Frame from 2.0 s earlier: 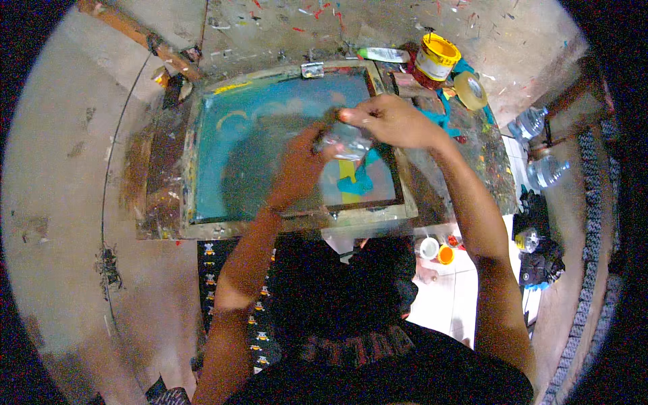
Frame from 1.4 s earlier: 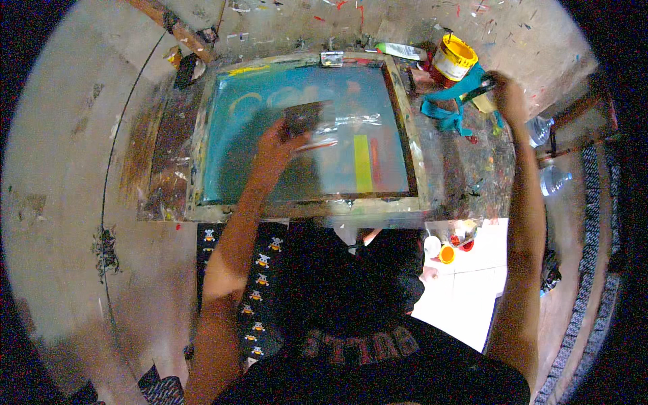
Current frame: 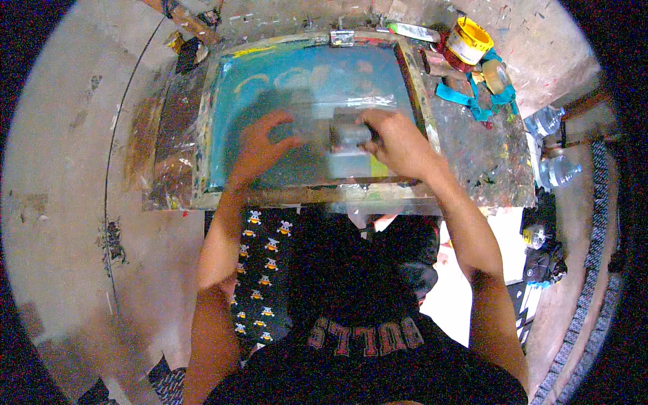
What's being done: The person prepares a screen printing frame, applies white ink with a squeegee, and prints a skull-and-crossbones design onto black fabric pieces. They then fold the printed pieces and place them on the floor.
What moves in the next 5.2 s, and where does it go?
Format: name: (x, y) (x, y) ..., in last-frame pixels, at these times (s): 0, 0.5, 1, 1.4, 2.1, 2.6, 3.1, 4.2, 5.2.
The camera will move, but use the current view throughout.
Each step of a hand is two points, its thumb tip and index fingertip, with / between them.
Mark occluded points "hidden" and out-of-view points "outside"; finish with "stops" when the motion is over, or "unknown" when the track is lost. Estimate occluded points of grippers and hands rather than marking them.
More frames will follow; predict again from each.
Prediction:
small wooden squeegee: (349, 133) (354, 180) (356, 180) (356, 180) (356, 180) (356, 180) (356, 180) (356, 180) hidden
left hand: (295, 141)/(287, 122) (287, 177)/(279, 161) (263, 211)/(253, 198) (307, 199)/(302, 179) (302, 206)/(298, 185) (307, 211)/(304, 187) (310, 207)/(305, 184) (313, 209)/(310, 180) (455, 147)/(460, 129)
right hand: (368, 144)/(363, 123) (369, 196)/(363, 170) (432, 217)/(436, 202) (486, 173)/(488, 166) (488, 161)/(488, 157) (487, 126)/(486, 127) (480, 152)/(492, 129) (447, 156)/(460, 131) (475, 117)/(473, 117)

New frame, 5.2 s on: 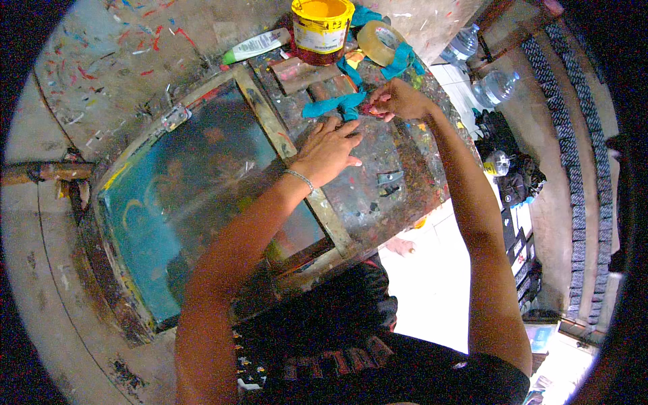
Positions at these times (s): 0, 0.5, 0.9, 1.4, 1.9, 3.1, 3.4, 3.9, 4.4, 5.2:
left hand: (358, 163)/(356, 137) (358, 164)/(358, 136) (358, 163)/(359, 136) (365, 175)/(368, 151) (370, 203)/(376, 160) (370, 209)/(380, 178) (371, 210)/(382, 177) (371, 210)/(381, 179) (372, 210)/(381, 179) (385, 281)/(391, 259)
right hand: (370, 109)/(368, 109) (367, 115)/(365, 114) (365, 116)/(366, 111) (372, 115)/(373, 104) (392, 175)/(394, 171) (394, 175)/(394, 172) (399, 175)/(397, 172) (402, 172)/(400, 174) (402, 172)/(402, 175) (397, 162)/(397, 158)

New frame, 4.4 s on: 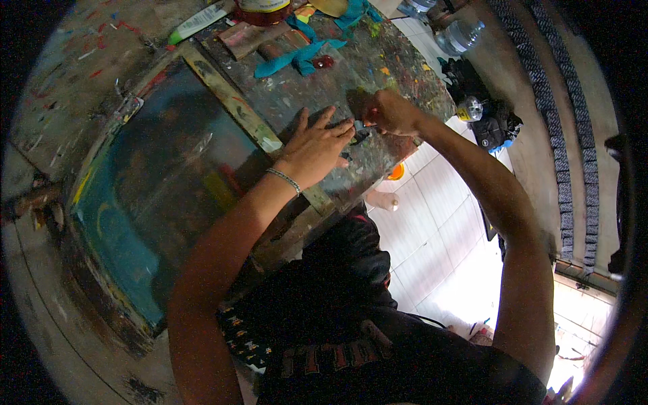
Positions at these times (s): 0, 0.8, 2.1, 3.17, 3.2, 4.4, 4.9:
small wooden squeegee: hidden (273, 213) (234, 242) hidden hidden hidden hidden
green plastic stool: hidden hidden hidden hidden hidden (325, 280) (312, 202)
left hand: (345, 163)/(350, 130) (371, 236)/(374, 211) (211, 294)/(193, 286) (196, 324)/(184, 312) (194, 326)/(182, 316) (423, 352)/(414, 357) (441, 342)/(439, 343)
right hand: (371, 120)/(372, 124) (364, 111)/(364, 107) (252, 275)/(226, 250) (376, 241)/(367, 229) (390, 240)/(380, 229) (344, 268)/(332, 256) (335, 151)/(327, 152)

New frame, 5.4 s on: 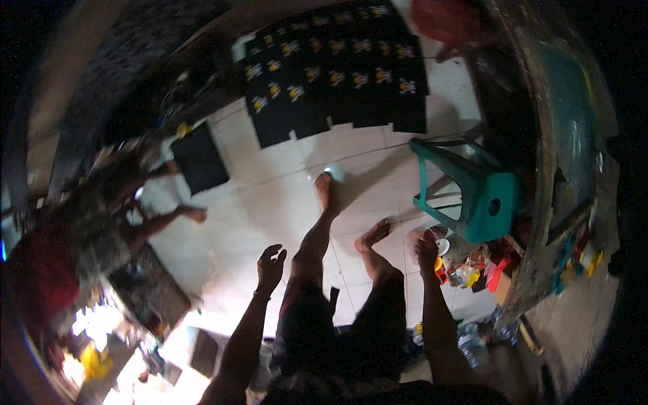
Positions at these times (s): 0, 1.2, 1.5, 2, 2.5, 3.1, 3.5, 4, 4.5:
stack of black skull-print fabric pieces: hidden (409, 85) (415, 84) (406, 95) (360, 105) (339, 110) (340, 111) (325, 126) (300, 130)
left hand: (283, 252)/(278, 247) (384, 113)/(382, 96) (384, 115)/(383, 97) (381, 108)/(381, 93) (351, 119)/(343, 104) (299, 120)/(287, 103) (306, 125)/(286, 115) (291, 139)/(274, 135) (290, 141)/(278, 144)
right hand: (423, 242)/(423, 239) (422, 83)/(434, 79) (422, 84)/(433, 80) (414, 96)/(418, 94) (358, 113)/(365, 97) (351, 117)/(363, 103) (351, 121)/(358, 107) (341, 130)/(347, 113) (328, 123)/(335, 110)

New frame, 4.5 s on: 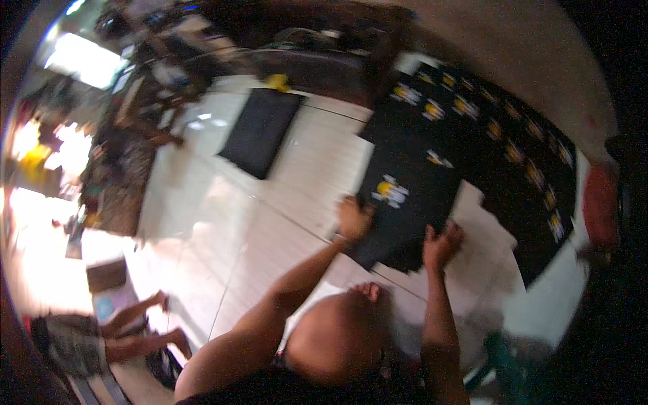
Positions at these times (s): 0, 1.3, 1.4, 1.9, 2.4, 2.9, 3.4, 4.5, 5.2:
stack of black skull-print fabric pieces: (395, 208) (386, 216) (385, 214) (380, 202) (382, 212) (389, 221) (398, 229) (394, 229) (391, 214)
left hand: (371, 210)/(355, 200) (377, 218)/(374, 211) (372, 213)/(369, 205) (350, 202)/(355, 199) (355, 218)/(363, 205) (356, 224)/(363, 206) (372, 227)/(373, 227) (370, 235)/(368, 237) (393, 230)/(387, 218)
right hand: (432, 229)/(453, 220) (402, 235)/(418, 221) (399, 240)/(416, 222) (398, 197)/(399, 192) (407, 222)/(405, 210) (422, 235)/(420, 220) (437, 192)/(442, 177) (405, 252)/(405, 245) (382, 260)/(389, 239)

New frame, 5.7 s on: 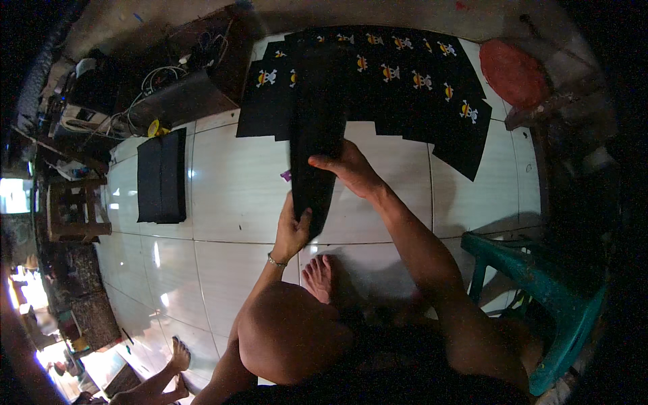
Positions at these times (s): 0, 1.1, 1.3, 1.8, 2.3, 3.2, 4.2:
stack of black skull-print fabric pieces: (317, 142) (365, 170) (381, 177) (351, 174) (263, 228) (251, 249) (251, 249)
second stack of black skull-print fabric pieces: (465, 133) (465, 133) (465, 133) (465, 133) (465, 133) (448, 115) (389, 107)
left hand: (311, 208)/(304, 184) (368, 202)/(329, 151) (366, 209)/(338, 152) (319, 181)/(314, 176) (255, 247)/(255, 248) (314, 167)/(309, 152) (373, 134)/(358, 111)
right hand: (310, 162)/(308, 143) (351, 154)/(333, 106) (373, 153)/(375, 139) (385, 177)/(380, 168) (432, 140)/(442, 132) (457, 132)/(467, 127) (397, 110)/(411, 107)

